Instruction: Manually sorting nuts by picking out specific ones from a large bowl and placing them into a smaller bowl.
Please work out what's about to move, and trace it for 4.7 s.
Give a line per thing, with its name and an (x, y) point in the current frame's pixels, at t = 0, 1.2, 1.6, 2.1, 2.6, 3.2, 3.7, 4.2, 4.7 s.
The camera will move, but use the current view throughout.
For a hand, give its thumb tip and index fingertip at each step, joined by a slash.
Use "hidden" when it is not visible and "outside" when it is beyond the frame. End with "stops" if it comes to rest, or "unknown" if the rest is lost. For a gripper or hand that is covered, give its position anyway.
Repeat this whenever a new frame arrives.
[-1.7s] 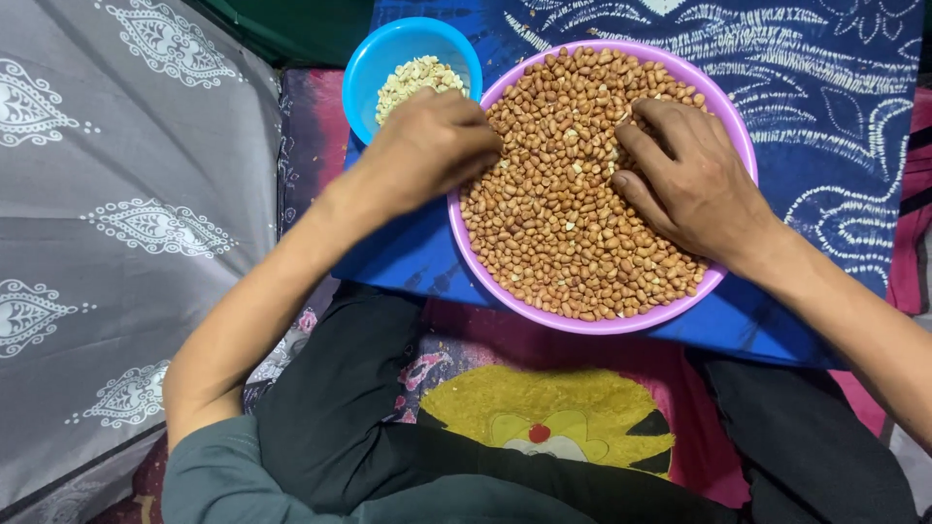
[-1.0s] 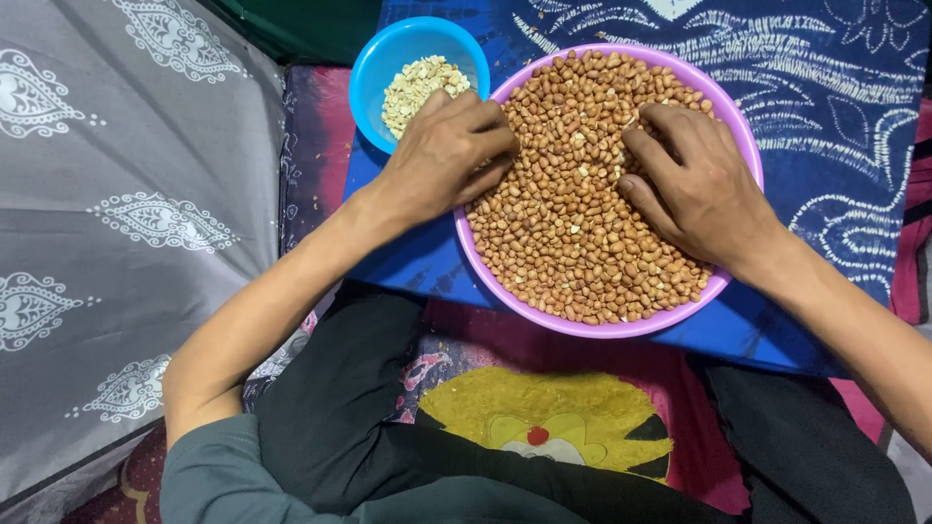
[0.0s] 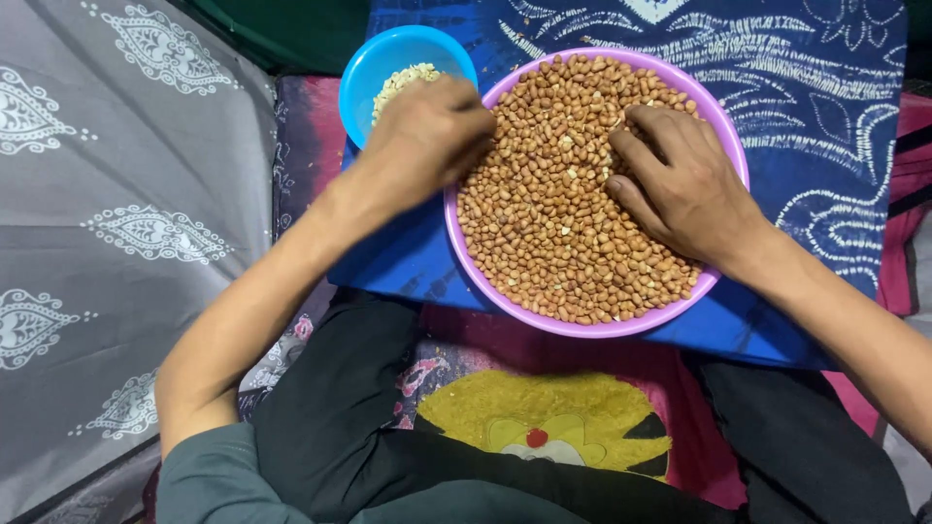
left hand: (486, 137)/(481, 130) (470, 123)/(470, 115) (412, 103)/(411, 92) (521, 144)/(528, 126) (562, 151)/(571, 139) (462, 93)/(461, 84) (411, 92)/(409, 83) (534, 106)/(529, 105) (543, 133)/(546, 124)
right hand: (613, 177)/(614, 131) (613, 182)/(616, 162) (615, 178)/(617, 156) (617, 181)/(621, 159) (614, 180)/(618, 159) stops

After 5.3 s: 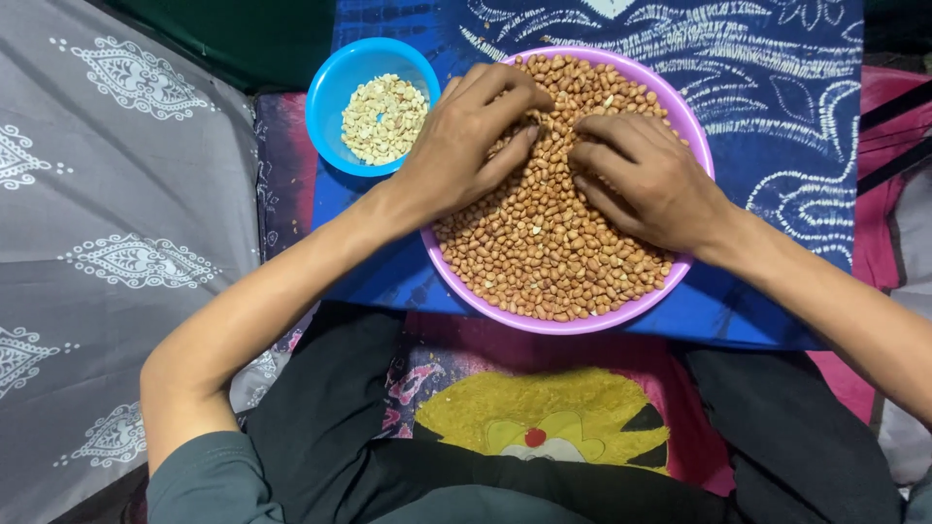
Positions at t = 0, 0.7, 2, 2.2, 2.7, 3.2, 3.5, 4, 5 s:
left hand: (536, 131)/(546, 102) (516, 128)/(539, 96) (537, 179)/(537, 166) (528, 187)/(525, 173) (526, 186)/(523, 168) (523, 162)/(525, 160) (410, 96)/(409, 88) (421, 96)/(423, 93) (496, 104)/(489, 107)
right hand: (581, 178)/(576, 151) (587, 88)/(551, 101) (607, 136)/(592, 118) (604, 147)/(600, 128) (607, 138)/(604, 126) (608, 138)/(594, 126) (610, 148)/(597, 131) (606, 153)/(597, 139) (596, 163)/(592, 150)

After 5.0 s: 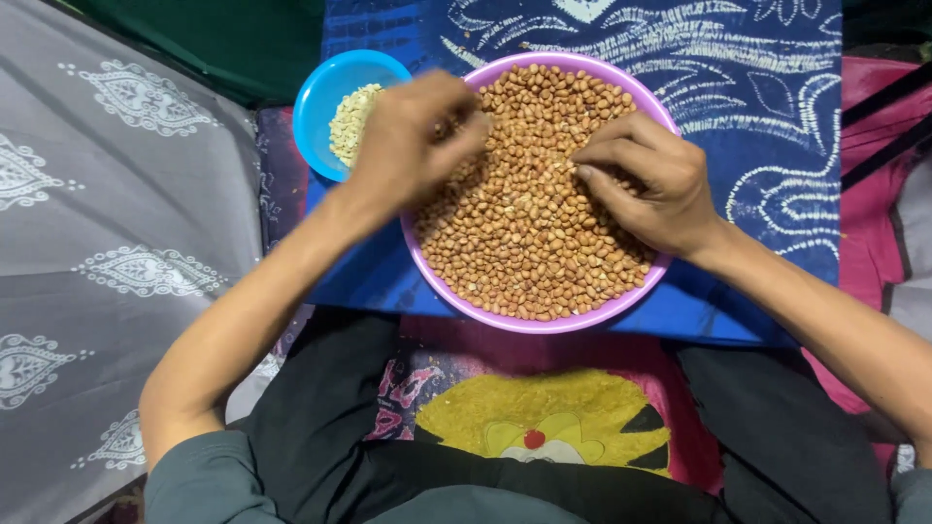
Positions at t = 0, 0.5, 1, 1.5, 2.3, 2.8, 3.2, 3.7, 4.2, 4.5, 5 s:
left hand: (482, 118)/(476, 121) (383, 105)/(367, 104) (516, 188)/(516, 180) (515, 186)/(511, 184) (432, 135)/(431, 107) (533, 220)/(524, 130) (522, 205)/(532, 127) (531, 195)/(528, 139) (534, 200)/(527, 148) (527, 196)/(528, 156) (514, 191)/(524, 149)
right hand: (583, 172)/(577, 161) (588, 164)/(584, 156) (546, 220)/(536, 188) (555, 200)/(549, 187) (589, 153)/(578, 156) (551, 200)/(551, 123) (537, 211)/(529, 135) (514, 191)/(537, 158) (525, 193)/(550, 161) (548, 189)/(544, 162) (554, 191)/(552, 155)

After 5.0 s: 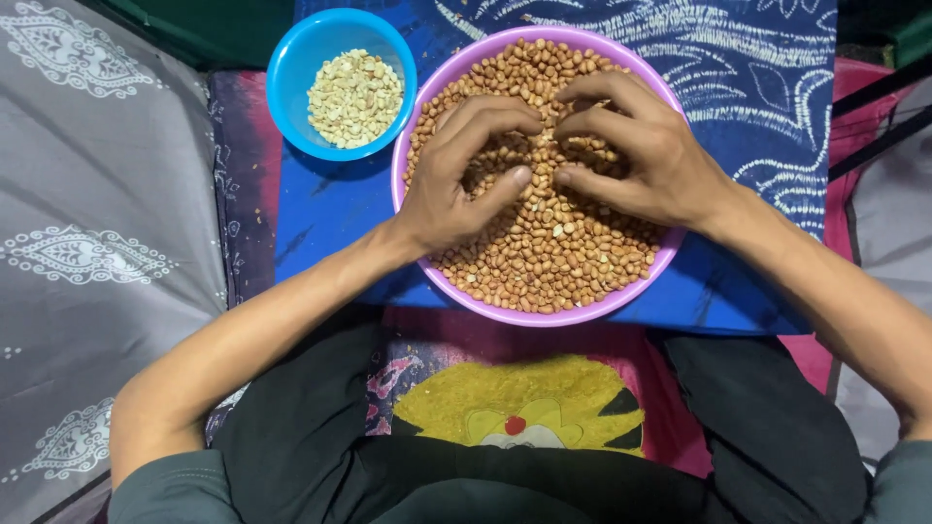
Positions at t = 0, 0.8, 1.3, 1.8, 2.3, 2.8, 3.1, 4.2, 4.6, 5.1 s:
left hand: (525, 176)/(536, 132) (446, 213)/(456, 203) (444, 220)/(458, 209) (450, 194)/(445, 186) (330, 69)/(327, 66) (479, 165)/(484, 161) (470, 169)/(485, 152) (457, 195)/(467, 179) (470, 189)/(467, 184) (393, 113)/(390, 97)
right hand: (563, 177)/(562, 139) (592, 151)/(581, 114) (585, 158)/(579, 127) (584, 157)/(579, 127) (589, 151)/(584, 129) stops

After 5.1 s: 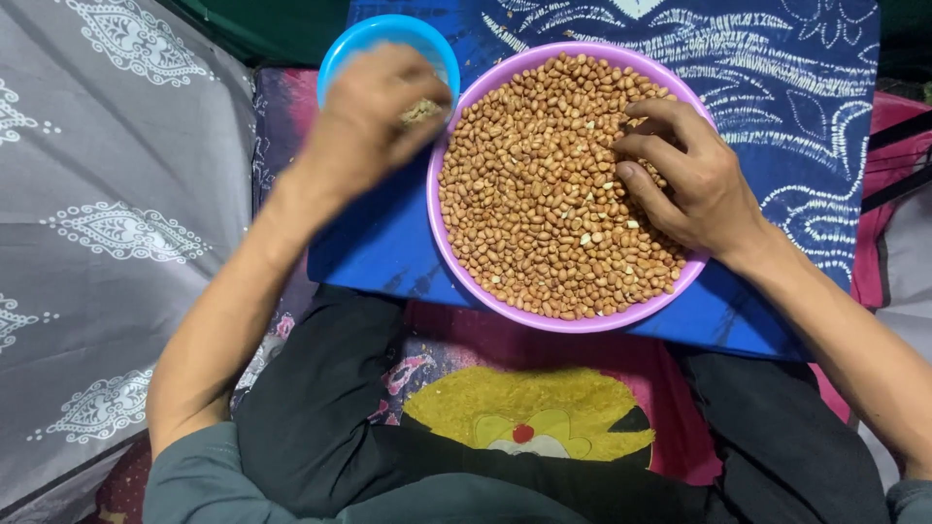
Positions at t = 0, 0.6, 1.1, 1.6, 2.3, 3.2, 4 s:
left hand: (439, 116)/(440, 101) (474, 127)/(481, 114) (504, 167)/(518, 149) (521, 159)/(527, 145) (381, 95)/(388, 85) (593, 124)/(589, 118) (560, 237)/(570, 202)
right hand: (623, 167)/(621, 150) (630, 170)/(625, 150) (629, 172)/(624, 154) (629, 170)/(626, 152) (627, 167)/(624, 149) (620, 177)/(618, 159) (584, 248)/(594, 239)

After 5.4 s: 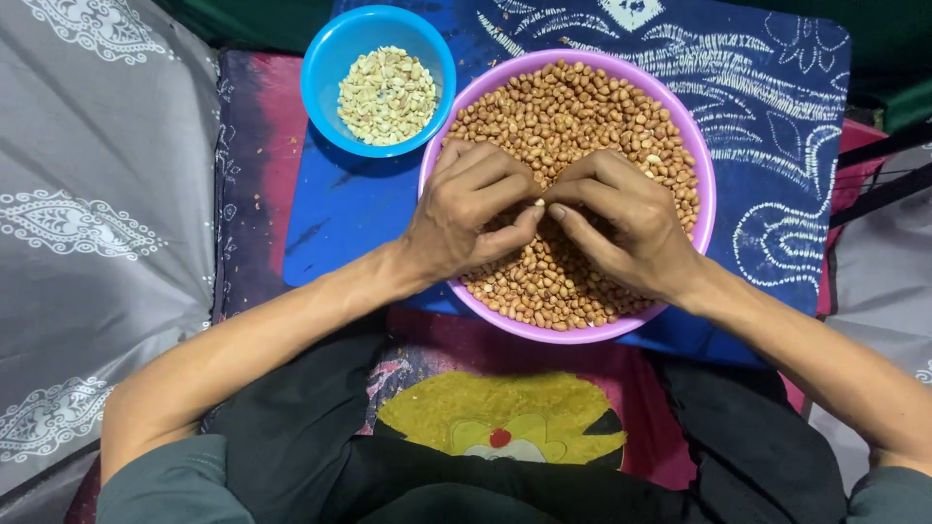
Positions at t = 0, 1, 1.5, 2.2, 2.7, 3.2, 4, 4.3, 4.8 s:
left hand: (544, 205)/(535, 198) (563, 243)/(550, 138) (538, 165)/(553, 121) (507, 146)/(548, 130) (543, 210)/(554, 134) (520, 157)/(547, 133) (549, 177)/(551, 126) (579, 207)/(580, 194) (581, 225)/(591, 213)
right hand: (560, 204)/(554, 204) (651, 194)/(635, 169) (591, 160)/(581, 194) (627, 165)/(583, 153) (632, 167)/(615, 152) (592, 170)/(548, 175) (632, 205)/(630, 200) (629, 185)/(627, 175) (624, 188)/(625, 180)

